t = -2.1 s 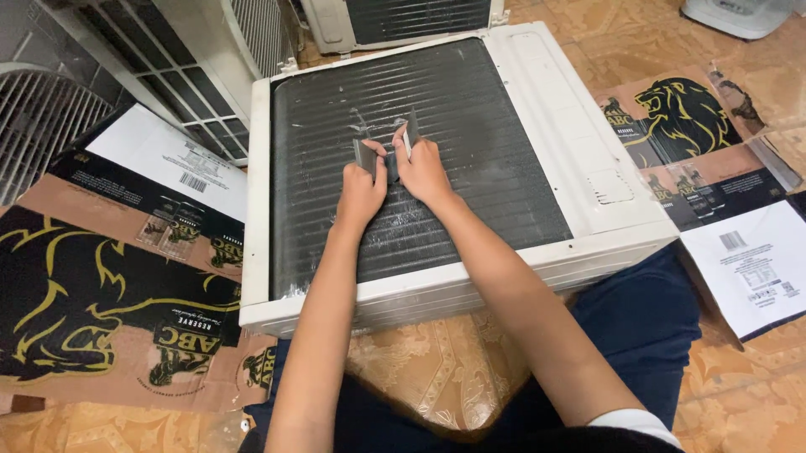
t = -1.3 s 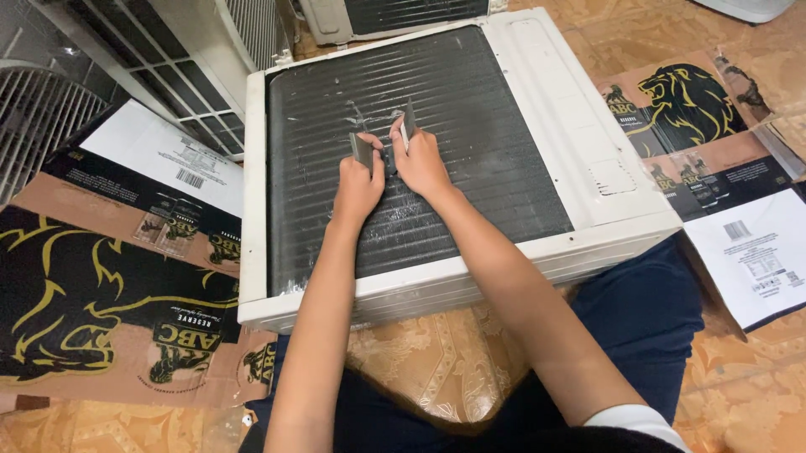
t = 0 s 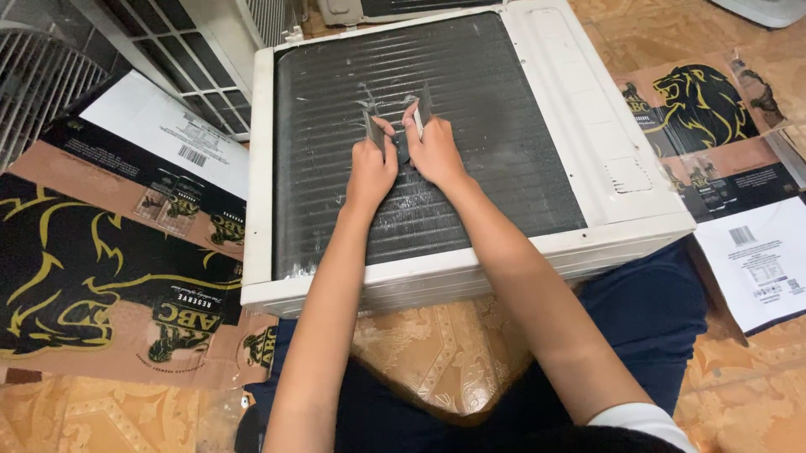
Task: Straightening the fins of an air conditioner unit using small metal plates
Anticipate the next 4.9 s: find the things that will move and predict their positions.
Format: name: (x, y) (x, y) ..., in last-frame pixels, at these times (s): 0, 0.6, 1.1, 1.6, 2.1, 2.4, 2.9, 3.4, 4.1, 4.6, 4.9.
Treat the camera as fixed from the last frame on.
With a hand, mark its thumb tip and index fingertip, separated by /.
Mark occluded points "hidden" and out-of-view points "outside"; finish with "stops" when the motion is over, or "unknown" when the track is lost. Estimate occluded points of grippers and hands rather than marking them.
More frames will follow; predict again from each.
small gray metal plate: (375, 135) (367, 133) (364, 131) (363, 126) (361, 134) (361, 135) (358, 132) (344, 129) (352, 130) stops
gray metal plate with white stripe: (421, 116) (421, 118) (423, 117) (421, 113) (439, 111) (466, 110) (484, 120) (500, 108) (497, 113) stops
left hand: (387, 137)/(393, 138) (383, 135)/(389, 135) (384, 139)/(388, 134) (382, 136)/(387, 133) (378, 138)/(383, 134) (378, 135)/(380, 130) (378, 134)/(376, 141) (358, 127)/(365, 123) (367, 120)/(373, 146) stops
right hand: (408, 123)/(402, 127) (409, 123)/(403, 129) (414, 123)/(406, 128) (411, 120)/(402, 125) (429, 107)/(420, 113) (450, 107)/(447, 104) (475, 121)/(472, 114) (496, 96)/(486, 116) (481, 99)/(488, 145) (476, 99)/(481, 142) (479, 99)/(487, 137)

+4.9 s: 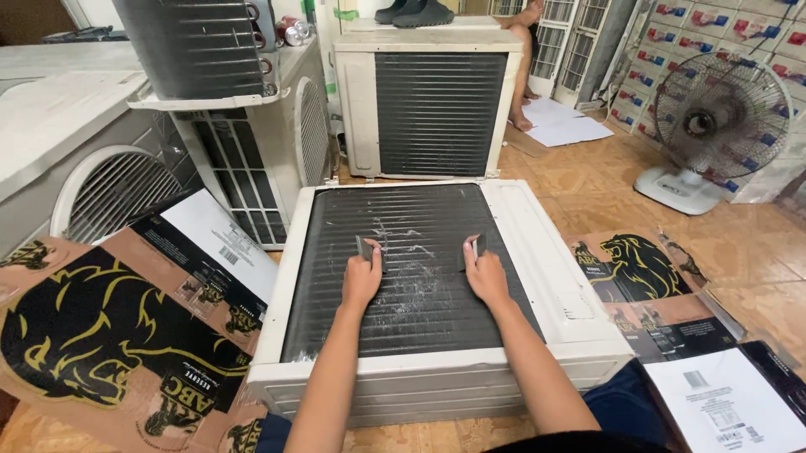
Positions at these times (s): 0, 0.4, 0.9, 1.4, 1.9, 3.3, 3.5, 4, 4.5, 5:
small gray metal plate: (366, 250) (367, 250) (367, 249) (367, 251) (372, 252) (375, 253) (374, 252) (373, 254) (381, 254) (387, 255)
gray metal plate with white stripe: (474, 250) (476, 250) (464, 260) (426, 293) (422, 299) (460, 254) (448, 229) (448, 249) (435, 256) (433, 256)
left hand: (375, 246)/(380, 265) (376, 247)/(381, 257) (378, 246)/(382, 262) (377, 247)/(381, 263) (381, 248)/(383, 257) (383, 250)/(390, 252) (382, 251)/(390, 250) (389, 253)/(386, 248) (394, 254)/(394, 248) (400, 256)/(400, 250)
right hand: (462, 241)/(468, 269) (464, 238)/(471, 265) (456, 257)/(459, 255) (419, 284)/(419, 281) (415, 290)/(417, 288) (452, 246)/(445, 247) (441, 225)/(435, 222) (442, 241)/(433, 243) (426, 257)/(421, 247) (424, 259)/(417, 250)

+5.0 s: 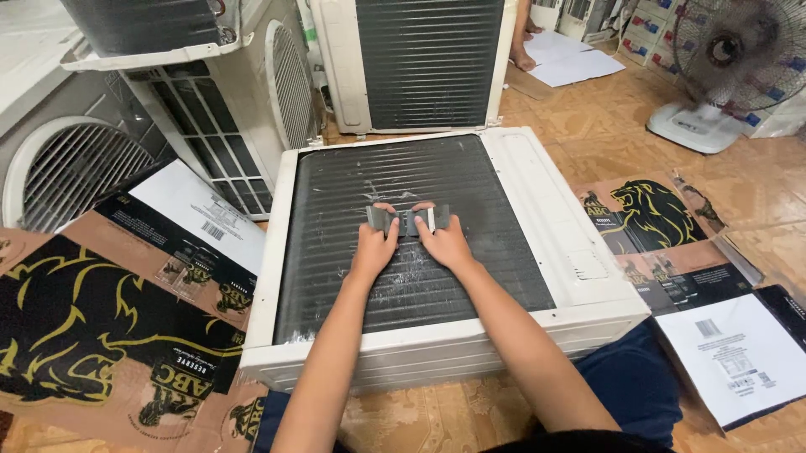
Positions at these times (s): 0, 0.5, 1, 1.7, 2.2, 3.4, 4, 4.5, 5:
small gray metal plate: (380, 220) (379, 221) (378, 220) (378, 221) (372, 237) (330, 272) (321, 254) (338, 181) (345, 235)
gray metal plate with white stripe: (429, 219) (434, 219) (438, 219) (438, 218) (438, 240) (398, 269) (399, 238) (402, 180) (398, 218)
left hand: (395, 221)/(394, 214) (393, 222)/(396, 216) (389, 223)/(399, 221) (387, 222)/(398, 225) (382, 233)/(393, 230) (347, 270)/(354, 264) (334, 250)/(332, 245) (351, 189)/(336, 201) (358, 234)/(358, 228)
right hand: (421, 222)/(412, 213) (426, 212)/(415, 213) (427, 206)/(422, 219) (430, 208)/(419, 218) (423, 244)/(417, 232) (382, 267)/(373, 259) (388, 239)/(380, 231) (397, 173)/(401, 180) (383, 220)/(382, 211)

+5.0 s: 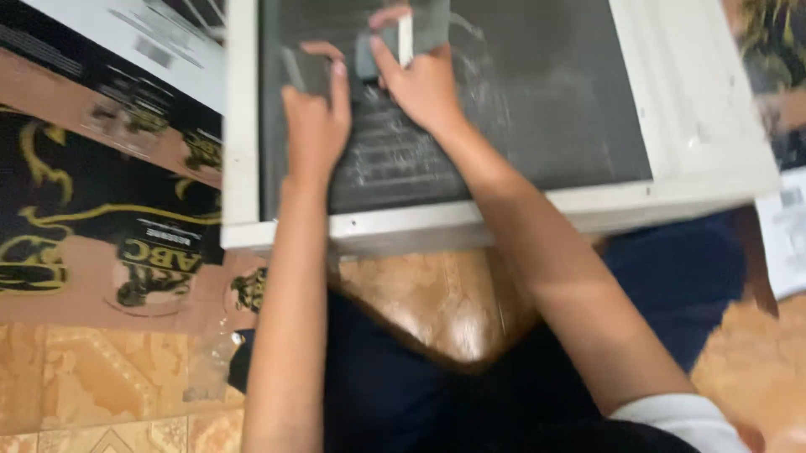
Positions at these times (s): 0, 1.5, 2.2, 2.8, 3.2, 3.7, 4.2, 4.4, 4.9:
small gray metal plate: (316, 74) (304, 89) (308, 93) (306, 96) (305, 100) (307, 99) (308, 100) (305, 98) (313, 102)
gray metal plate with white stripe: (404, 40) (388, 80) (383, 84) (378, 89) (381, 87) (386, 82) (384, 86) stops
left hand: (338, 73)/(337, 61) (328, 89)/(337, 121) (327, 93)/(332, 84) (321, 93)/(330, 90) (323, 78)/(335, 121) (322, 92)/(341, 101) (322, 85)/(346, 110) (330, 84)/(355, 132) (334, 90)/(353, 126)
right hand: (379, 45)/(376, 25) (370, 84)/(398, 99) (367, 90)/(357, 79) (371, 92)/(355, 84) (373, 94)/(361, 89) (375, 87)/(361, 82) (373, 93)/(359, 86) (373, 100)/(357, 98) (368, 90)/(372, 106)

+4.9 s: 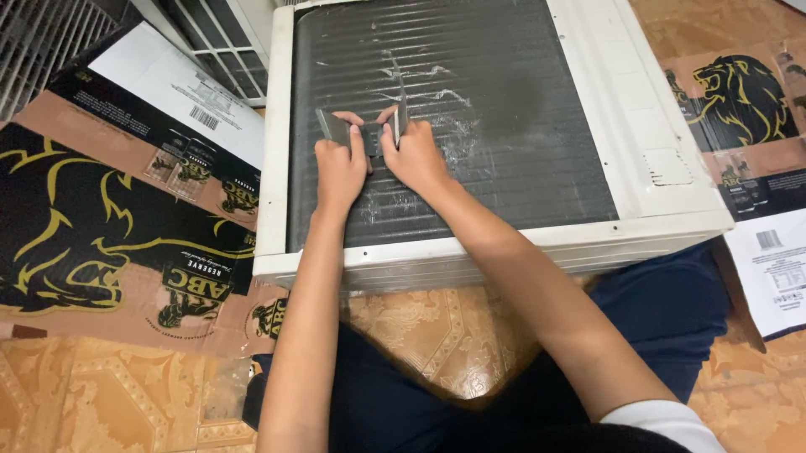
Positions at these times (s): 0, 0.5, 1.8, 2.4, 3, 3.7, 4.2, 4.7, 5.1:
gray metal plate with white stripe: (397, 123) (391, 123) (391, 120) (395, 117) (382, 127) (390, 118) (393, 118) (392, 118) (421, 89)
left hand: (357, 122)/(372, 152) (358, 120)/(372, 147) (361, 117)/(367, 150) (356, 116)/(362, 139) (362, 115)/(365, 142) (339, 118)/(345, 139) (334, 123)/(346, 124) (344, 126)/(348, 116) (346, 132)/(341, 110)
right hand: (384, 123)/(387, 137) (375, 119)/(376, 137) (382, 124)/(376, 126) (372, 119)/(381, 129) (377, 129)/(369, 121) (376, 123)/(370, 115) (378, 118)/(375, 108) (386, 115)/(375, 103) (410, 88)/(404, 72)

